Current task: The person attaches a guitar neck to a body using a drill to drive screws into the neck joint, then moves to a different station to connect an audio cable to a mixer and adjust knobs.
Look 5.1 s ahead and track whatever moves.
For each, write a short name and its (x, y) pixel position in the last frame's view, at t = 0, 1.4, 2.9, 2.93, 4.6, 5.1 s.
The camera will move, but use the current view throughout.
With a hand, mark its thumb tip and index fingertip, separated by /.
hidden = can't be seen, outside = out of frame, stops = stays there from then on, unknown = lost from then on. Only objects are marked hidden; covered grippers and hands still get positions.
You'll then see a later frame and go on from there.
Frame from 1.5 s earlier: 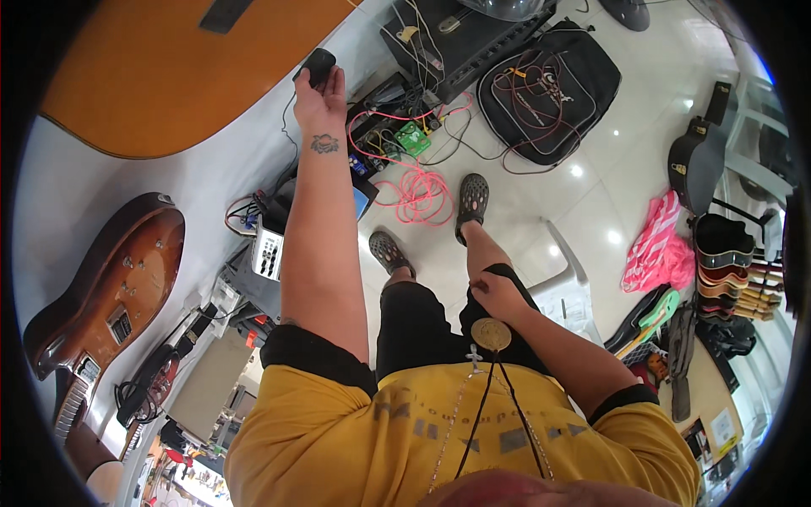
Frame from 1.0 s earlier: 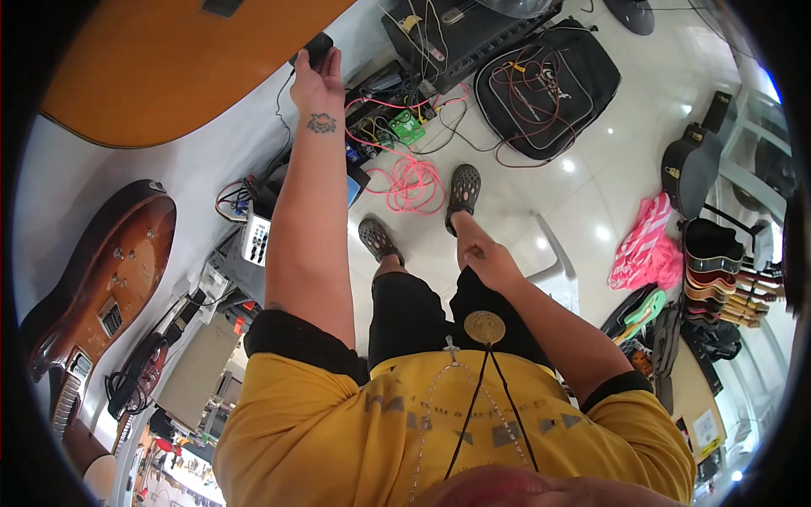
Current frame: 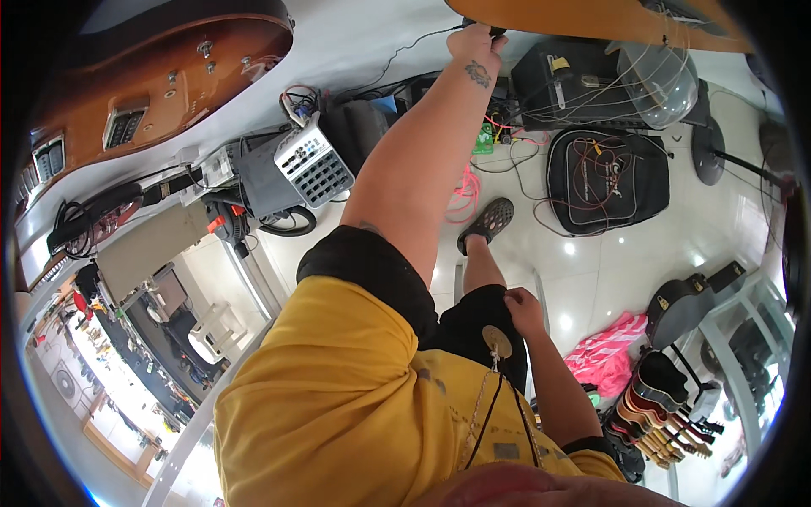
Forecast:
thick black power cord: hidden hidden (334, 203) (334, 203) hidden (231, 220)
left hand: (484, 16)/(481, 20) (430, 296)/(430, 293) (419, 260)/(421, 259) (412, 257)/(413, 253) unknown
right hand: (509, 297)/(510, 294) (454, 200)/(460, 201) (448, 232)/(453, 229) (444, 237)/(449, 234) (305, 208)/(273, 174) (305, 212)/(275, 174)

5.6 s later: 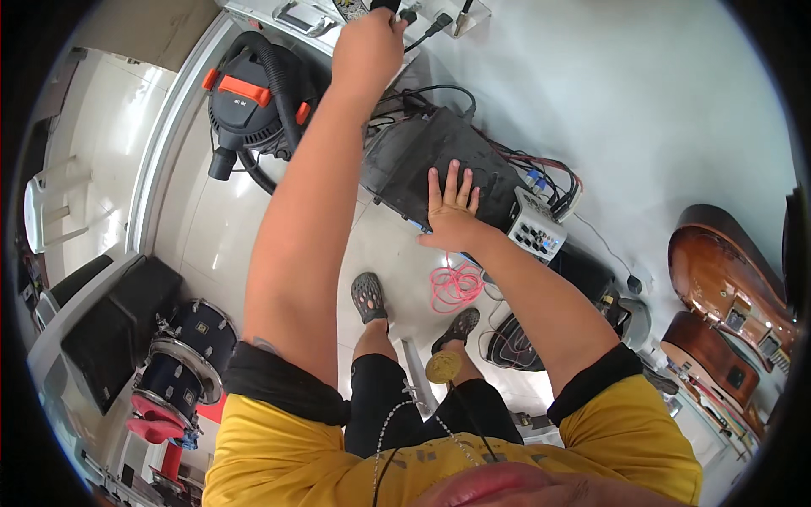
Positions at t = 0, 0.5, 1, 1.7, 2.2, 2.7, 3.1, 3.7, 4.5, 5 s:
thick black power cord: (384, 10) (392, 8) (399, 7) hidden hidden hidden (366, 59) stops
left hand: (403, 25)/(386, 27) (401, 9)/(394, 26) (405, 6)/(395, 16) (385, 96)/(370, 90) (447, 359)/(444, 353) (408, 343)/(405, 337) (348, 246)/(345, 240) (336, 187)/(333, 184) (344, 329)/(343, 312) (354, 332)/(354, 306)
right hand: (420, 241)/(435, 170) (418, 239)/(435, 167) (414, 237)/(432, 167) (417, 229)/(434, 162) (425, 215)/(438, 153) (427, 223)/(437, 177) (433, 373)/(430, 361) (402, 386)/(404, 376) (392, 413)/(403, 393) (400, 425)/(406, 409)

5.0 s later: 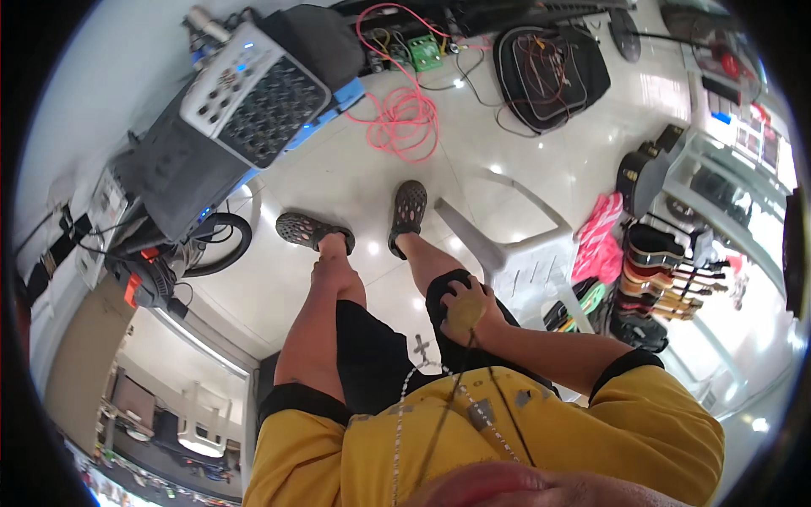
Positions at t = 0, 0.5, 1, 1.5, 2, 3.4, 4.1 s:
left hand: (354, 272)/(339, 252) (350, 271)/(330, 256) (338, 281)/(324, 261) (351, 270)/(337, 248) (364, 254)/(363, 237) (484, 242)/(475, 243) (487, 219)/(478, 223)
right hand: (448, 325)/(447, 299) (446, 333)/(447, 308) (438, 331)/(442, 304) (439, 329)/(441, 305) (436, 322)/(438, 299) (385, 88)/(394, 78) (399, 103)/(401, 102)

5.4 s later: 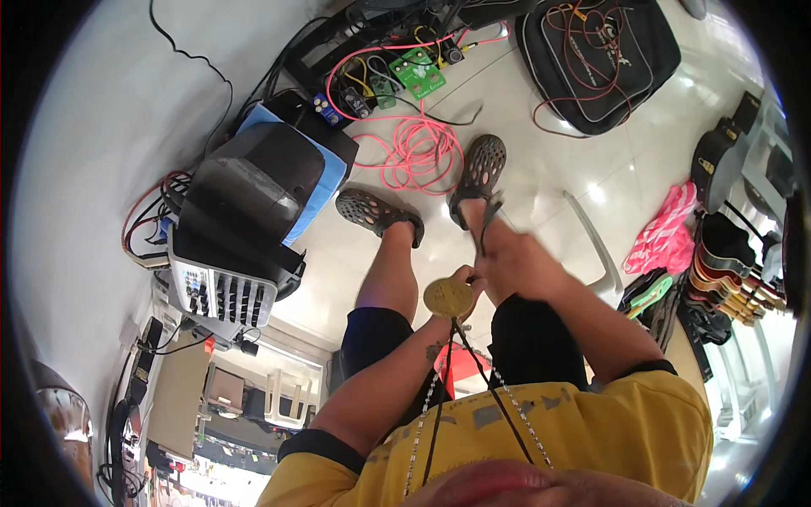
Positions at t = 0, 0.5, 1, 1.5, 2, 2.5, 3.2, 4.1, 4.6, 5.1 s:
thin black power cord with plug: (488, 222) outside hidden hidden hidden hidden hidden hidden hidden hidden
left hand: (484, 282)/(481, 281) (500, 277)/(494, 275) (507, 275)/(501, 275) (507, 273)/(503, 272) (494, 259)/(489, 256) (426, 378)/(422, 372) (378, 446)/(379, 440) (265, 453)/(266, 448) (249, 441)/(251, 436) (227, 434)/(229, 431)
right hand: (484, 250)/(489, 232) outside unknown

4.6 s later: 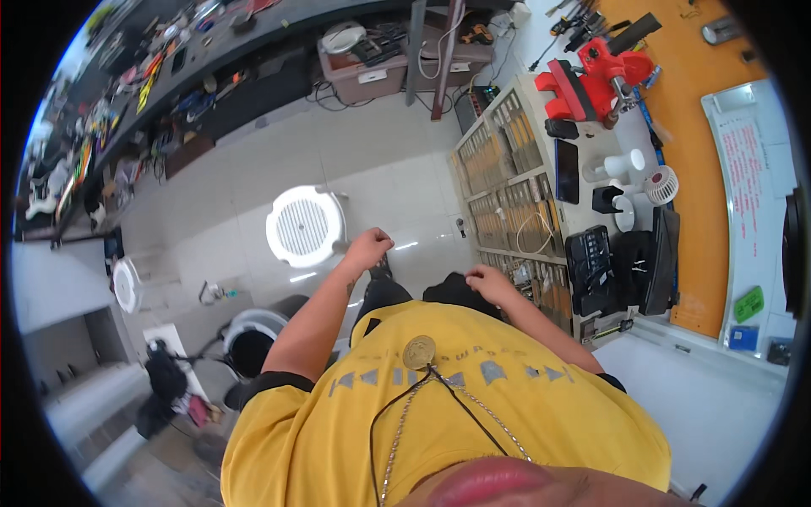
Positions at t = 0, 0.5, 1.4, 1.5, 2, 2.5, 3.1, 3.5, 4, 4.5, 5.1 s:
small black effects pedal: hidden (491, 93) (491, 93) (491, 93) (489, 92) (488, 94) (420, 108) (431, 224) (475, 360) (496, 457) (513, 455)
short yellow patch cable: hidden hidden (475, 86) (475, 86) (473, 85) (469, 81) (423, 100) (455, 187) (510, 319) (526, 424) (537, 437)
left hand: (391, 242)/(387, 242) (409, 144)/(404, 146) (459, 99)/(458, 104) (461, 98)/(458, 102) (470, 99)/(465, 100) (462, 93)/(458, 94) (406, 110)/(405, 112) (428, 155)/(428, 158) (478, 273)/(486, 278) (524, 383)/(524, 378) (556, 430)/(560, 427)
right hand: (468, 284)/(467, 281) (438, 154)/(436, 158) (482, 129)/(477, 133) (486, 128)/(481, 131) (486, 109)/(495, 112) (481, 106)/(495, 102) (408, 119)/(423, 125) (409, 238)/(429, 245) (450, 353)/(467, 364) (474, 450)/(486, 458) (500, 456)/(509, 454)

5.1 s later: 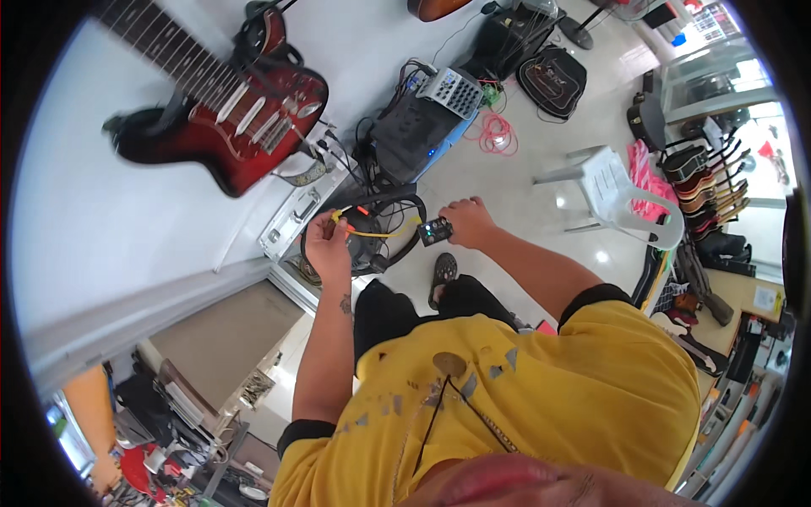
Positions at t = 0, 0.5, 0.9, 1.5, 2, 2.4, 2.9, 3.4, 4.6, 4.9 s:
small black effects pedal: (438, 229) (409, 134) (415, 125) (439, 105) stops
short yellow patch cable: (376, 234) (403, 101) (418, 78) (420, 77) (425, 79) (431, 69) stops
left hand: (341, 222)/(333, 214) (393, 108)/(390, 105) (410, 87)/(406, 86) (409, 88)/(405, 87) (412, 93)/(409, 93) (419, 89)/(414, 84) (436, 103)/(432, 101) (440, 104)/(435, 103) (447, 97)/(446, 98) (425, 97)/(421, 99)
right hand: (454, 237)/(445, 219) (420, 144)/(411, 130) (420, 134)/(414, 122) (476, 114)/(485, 107) (469, 104)/(480, 102) (467, 117)/(474, 113) (481, 113)/(490, 103) (486, 115)/(486, 110) (455, 121)/(457, 120) (454, 123)/(455, 121)

